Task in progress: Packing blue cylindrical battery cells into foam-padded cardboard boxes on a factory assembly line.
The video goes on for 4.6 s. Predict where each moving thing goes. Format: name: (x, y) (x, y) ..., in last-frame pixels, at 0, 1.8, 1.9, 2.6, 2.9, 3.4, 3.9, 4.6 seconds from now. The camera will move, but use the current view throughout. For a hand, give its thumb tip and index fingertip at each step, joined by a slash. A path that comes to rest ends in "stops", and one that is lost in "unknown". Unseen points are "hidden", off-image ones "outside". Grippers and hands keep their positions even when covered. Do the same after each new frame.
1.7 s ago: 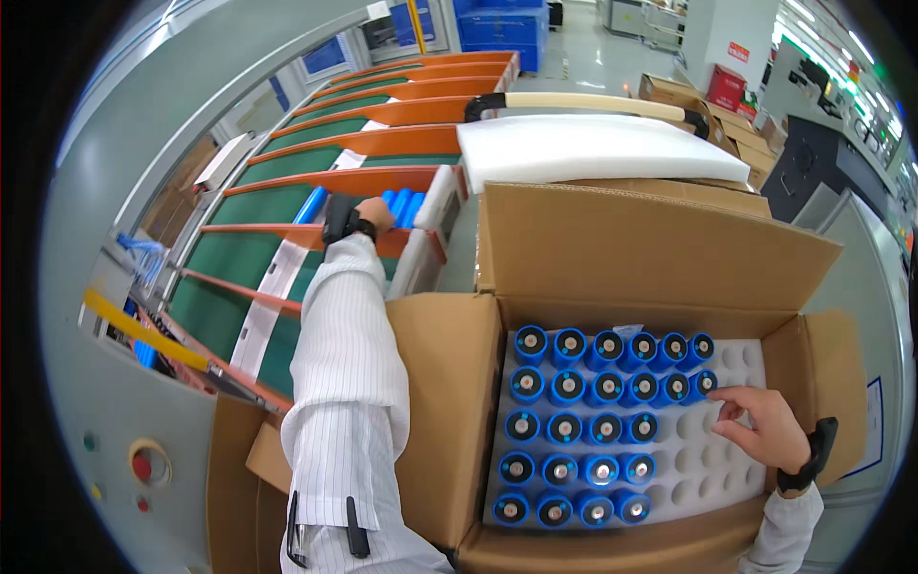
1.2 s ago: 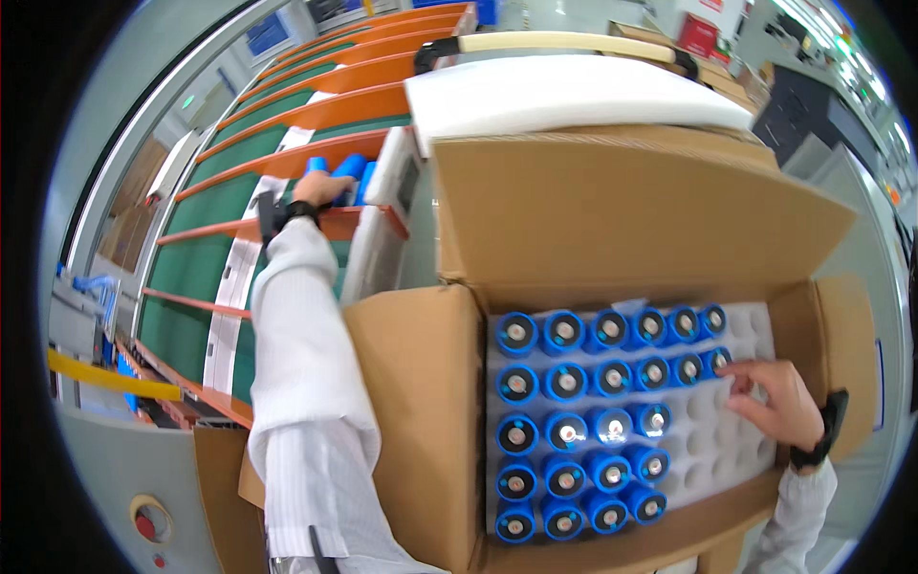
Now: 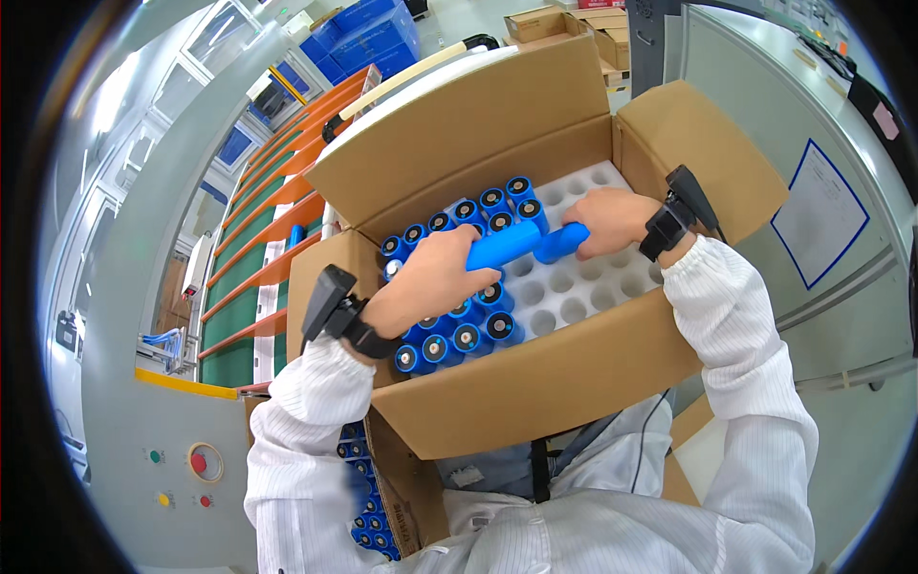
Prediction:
blue cylindrical battery cell: (561, 241) (542, 242) stops
blue cylindrical battery cell: hidden (297, 240) (288, 254) (323, 224) (278, 196) (394, 227) (475, 258) (518, 281)
blue cylindrical battery cell: hidden (310, 226) (310, 226) (330, 212) (286, 205) (422, 173) (580, 220) (557, 248)
left hand: (496, 279)/(478, 252) (308, 249)/(304, 248) (315, 253)/(310, 250) (354, 217)/(334, 222) (284, 200)/(288, 213) (379, 242)/(422, 245) (472, 291)/(465, 285) (511, 296)/(501, 264)
right hand: (587, 261)/(572, 234) (578, 219)/(571, 203) (587, 215)/(583, 201) (573, 213)/(572, 200) (558, 212)/(556, 200) (526, 210)/(489, 200) (541, 214)/(542, 224) (559, 254)/(537, 229)

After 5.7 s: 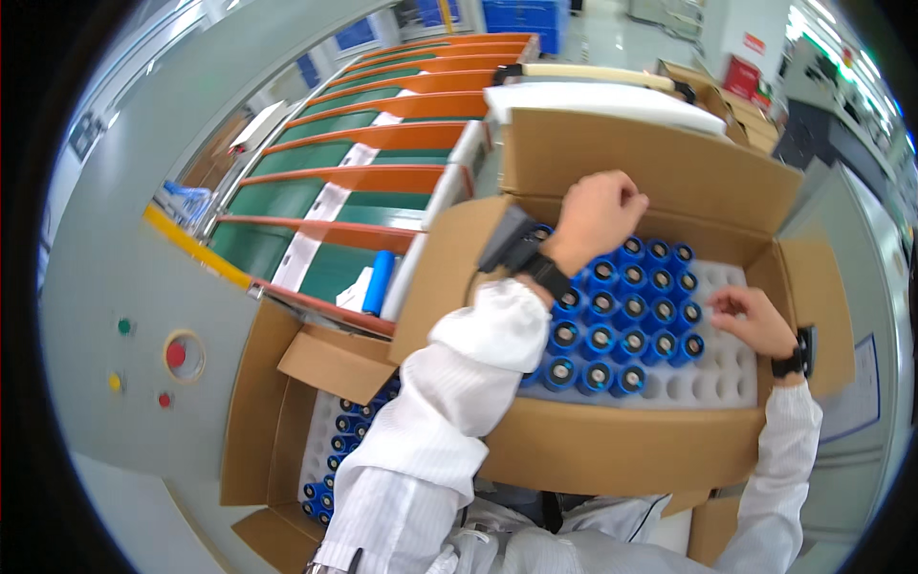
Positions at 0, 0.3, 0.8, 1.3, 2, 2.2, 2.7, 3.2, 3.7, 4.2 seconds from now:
left hand: (644, 204)/(632, 199) (655, 219)/(646, 218) (661, 219)/(648, 214) (695, 389)/(725, 320) (676, 395)/(735, 356) (678, 401)/(733, 350) (679, 396)/(737, 355) (686, 394)/(741, 338) (696, 222)/(695, 225) (665, 267)/(663, 255)
right hand: (714, 321)/(711, 307) (724, 297)/(721, 293) (697, 269)/(701, 262) unknown

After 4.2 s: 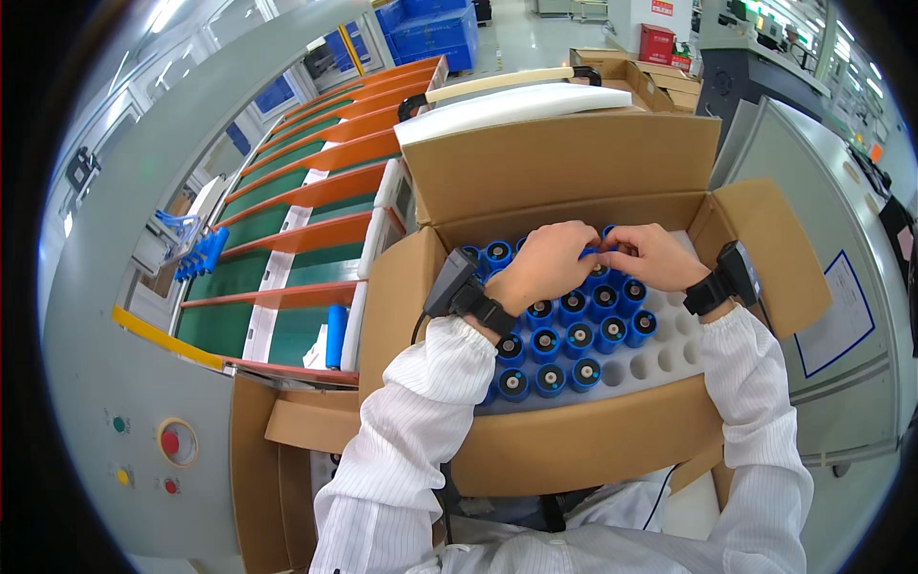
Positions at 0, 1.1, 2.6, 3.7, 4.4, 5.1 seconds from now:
blue cylindrical battery cell: hidden hidden (235, 289) (219, 389) (327, 531) (327, 525)
left hand: (594, 257)/(590, 246) (590, 276)/(587, 263) (339, 230)/(333, 228) (233, 402)/(229, 384) (337, 542)/(326, 531) (330, 535)/(317, 524)
right hand: (602, 260)/(604, 258) (593, 275)/(596, 267) (625, 264)/(621, 254) (631, 261)/(619, 248) (627, 269)/(616, 255) (629, 301)/(612, 280)

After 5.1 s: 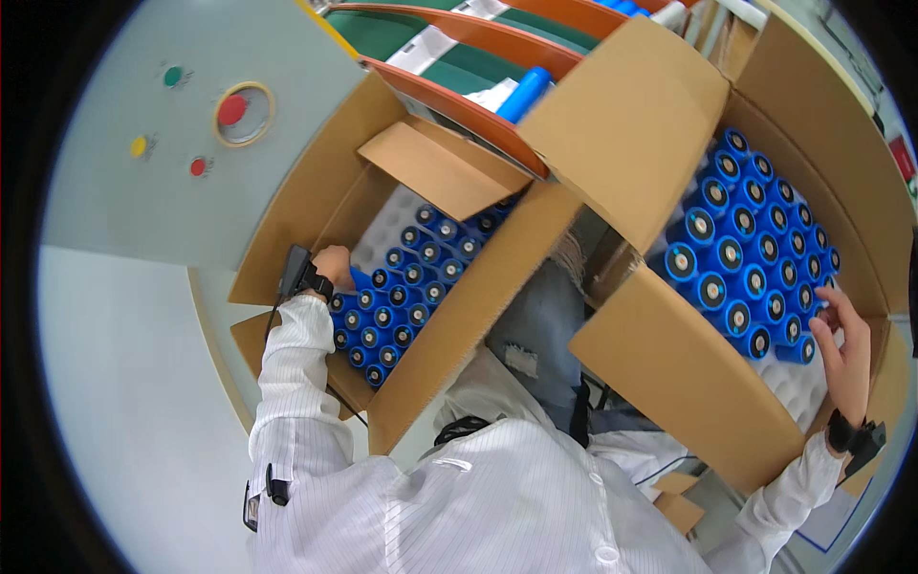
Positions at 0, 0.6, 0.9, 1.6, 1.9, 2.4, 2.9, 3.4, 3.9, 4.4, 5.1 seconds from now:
blue cylindrical battery cell: hidden hidden hidden hidden hidden hidden hidden (590, 1) outside outside (843, 362)
blue cylindrical battery cell: hidden hidden hidden hidden hidden hidden hidden (600, 9) (568, 5) outside (865, 400)
left hand: (350, 289)/(344, 270) (353, 258)/(342, 250) (171, 327)/(180, 319) (354, 342)/(365, 341) (351, 353)/(362, 351) (309, 370)/(318, 366) (189, 86)/(202, 74) (594, 2)/(586, 0) (576, 17)/(558, 7) unknown
right hand: (817, 325)/(821, 295) (804, 333)/(808, 300) (805, 339)/(810, 306) (822, 314)/(823, 304) (820, 311)/(821, 300) (814, 286)/(814, 278) (756, 356)/(763, 339) (775, 343)/(780, 330) (772, 351)/(781, 330) (840, 300)/(846, 261) (847, 433)/(860, 394)

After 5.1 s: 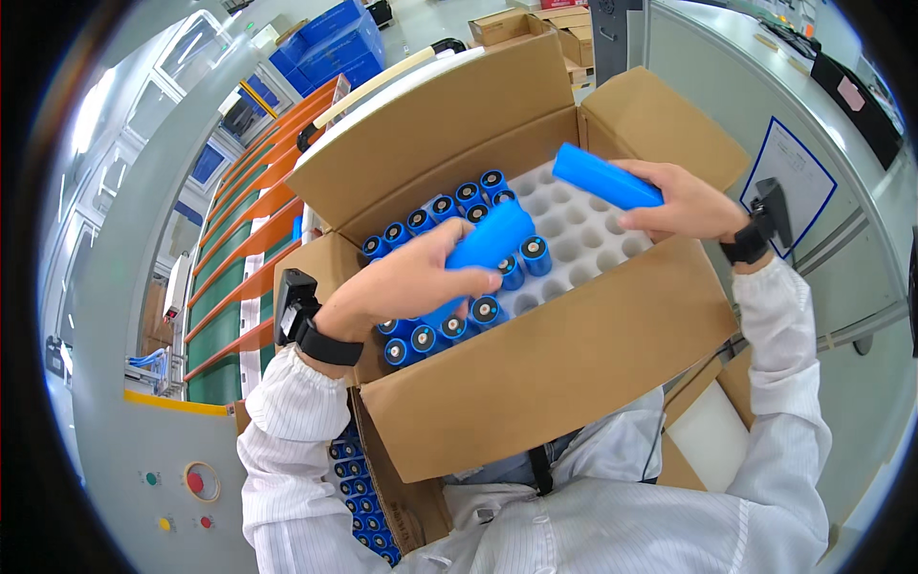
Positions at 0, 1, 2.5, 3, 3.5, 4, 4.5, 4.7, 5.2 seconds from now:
blue cylindrical battery cell: (478, 255) (515, 296) stops
blue cylindrical battery cell: (608, 178) (543, 272) (545, 281) stops
blue cylindrical battery cell: hidden hidden (256, 217) (448, 170) (524, 164) (524, 183) (516, 172) stops
blue cylindrical battery cell: hidden hidden (232, 221) (353, 185) (558, 161) (542, 159) (540, 168) stops
left hand: (492, 270)/(491, 251) (496, 286)/(484, 253) (260, 208)/(252, 220) (449, 162)/(466, 155) (522, 185)/(507, 173) (528, 181)/(521, 145) (328, 168)/(325, 167) (284, 228)/(284, 230) (316, 234)/(317, 232)
right hand: (620, 217)/(602, 184) (548, 276)/(533, 244) (515, 277)/(509, 260) (477, 150)/(446, 161) (562, 177)/(576, 159) (541, 154)/(532, 130) (553, 183)/(535, 160) (549, 188)/(533, 158) (556, 188)/(541, 157)

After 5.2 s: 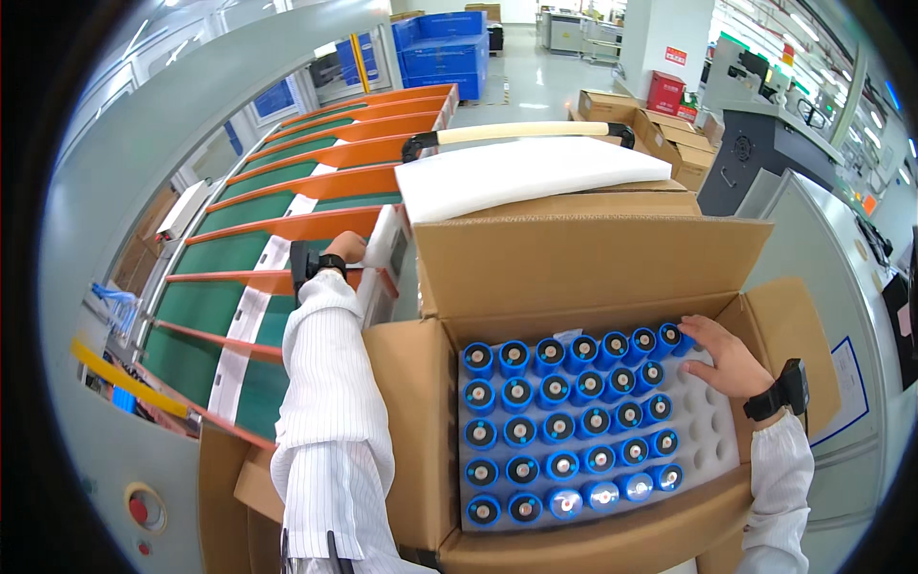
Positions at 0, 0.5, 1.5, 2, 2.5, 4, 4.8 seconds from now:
blue cylindrical battery cell: hidden (368, 234) (725, 351) (685, 329) (707, 334) stops
left hand: (364, 255)/(366, 252) (362, 246)/(351, 249) (713, 356)/(717, 323) (692, 315)/(695, 301) (687, 348)/(681, 318) (494, 445)/(474, 424) (385, 436)/(382, 415)
right hand: (688, 368)/(685, 327) (685, 379)/(683, 335) (753, 284)/(747, 277) (756, 272)/(749, 265) (744, 276)/(738, 272) (690, 310)/(684, 272) (704, 324)/(703, 294)

